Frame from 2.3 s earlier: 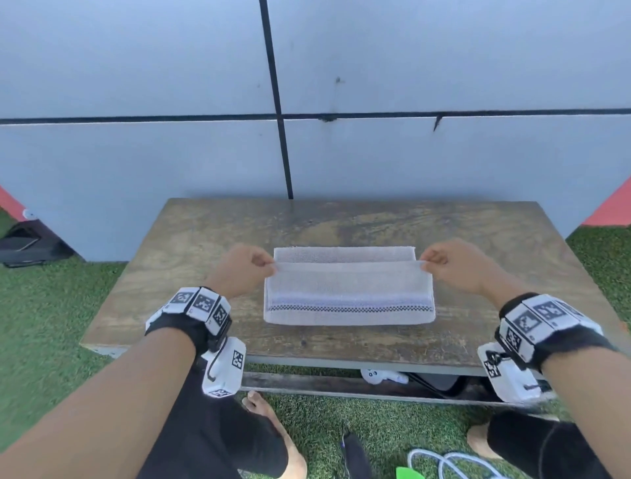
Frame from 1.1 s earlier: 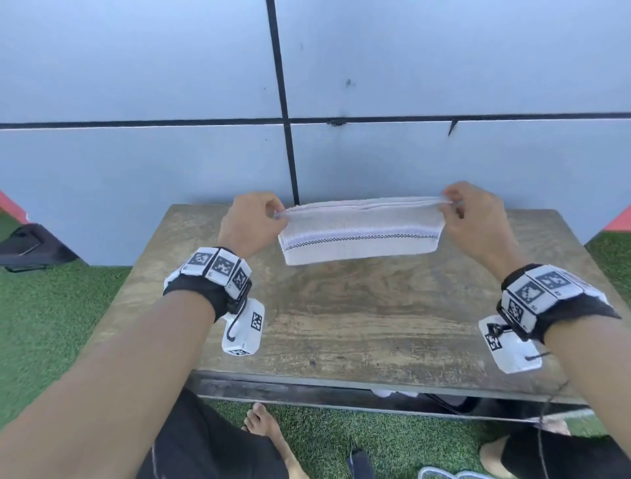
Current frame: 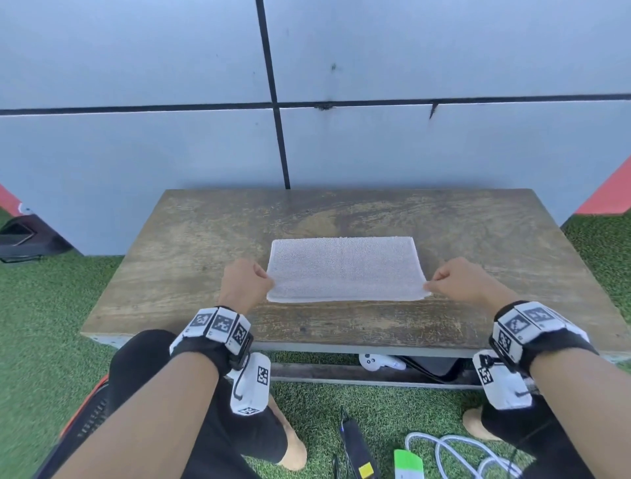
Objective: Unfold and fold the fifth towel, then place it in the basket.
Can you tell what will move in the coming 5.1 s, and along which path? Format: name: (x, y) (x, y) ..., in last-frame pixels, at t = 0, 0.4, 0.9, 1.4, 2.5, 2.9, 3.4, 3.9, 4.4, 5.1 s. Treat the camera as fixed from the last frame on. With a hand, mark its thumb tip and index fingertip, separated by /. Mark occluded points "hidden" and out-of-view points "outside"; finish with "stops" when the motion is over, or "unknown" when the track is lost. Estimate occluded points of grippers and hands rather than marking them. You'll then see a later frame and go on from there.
white towel with checkered stripe: (346, 270) (350, 270) (345, 269) (343, 270) (349, 284) (351, 285) (352, 284) (356, 272) (339, 308) (349, 291)
left hand: (267, 283)/(264, 290) (293, 265)/(295, 258) (341, 263)/(340, 243) (330, 268)/(321, 242) (299, 289)/(299, 297) (307, 320)/(306, 284) (322, 325)/(316, 277) (322, 264)/(321, 275) (317, 301)/(308, 300) (325, 270)/(315, 273)
right hand: (425, 285)/(450, 290) (415, 262)/(423, 263) (350, 266)/(349, 243) (359, 268)/(365, 245) (389, 304)/(383, 270) (391, 336)/(376, 289) (366, 349)/(364, 307) (368, 329)/(364, 305) (356, 311)/(359, 311) (378, 280)/(383, 293)

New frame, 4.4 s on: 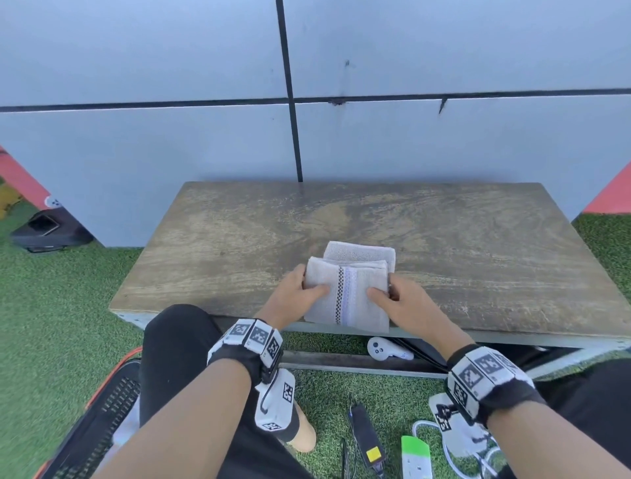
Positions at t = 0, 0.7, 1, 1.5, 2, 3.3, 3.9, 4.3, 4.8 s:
white towel with checkered stripe: (350, 288) (360, 275) (361, 273) (356, 272) (347, 267) stops
left hand: (329, 281)/(320, 281) (337, 255)/(327, 257) (336, 250)/(325, 256) (338, 270)/(329, 255) (371, 298)/(360, 262) (363, 267)/(367, 257) (378, 290)/(380, 270) (372, 288)/(375, 264) (354, 275)/(346, 249)
right hand: (367, 289)/(369, 291) (388, 264)/(393, 276) (386, 259)/(393, 273) (380, 266)/(383, 248) (386, 267)/(383, 270) (377, 276)/(380, 278) (384, 281)/(375, 275) (378, 278)/(379, 270) (354, 266)/(353, 245)

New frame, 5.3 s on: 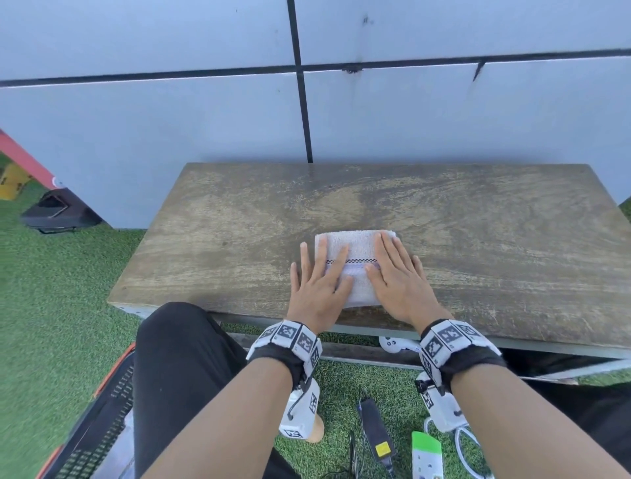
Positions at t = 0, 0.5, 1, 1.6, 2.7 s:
white towel with checkered stripe: (356, 267) (359, 269) (372, 286) (312, 235) (92, 469)
left hand: (349, 274)/(347, 243) (347, 280)/(312, 246) (347, 287)/(341, 274) (286, 223)/(278, 225) outside/(81, 469)
right hand: (370, 264)/(378, 236) (379, 269)/(401, 245) (377, 296)/(399, 278) (343, 236)/(344, 208) (107, 453)/(108, 438)

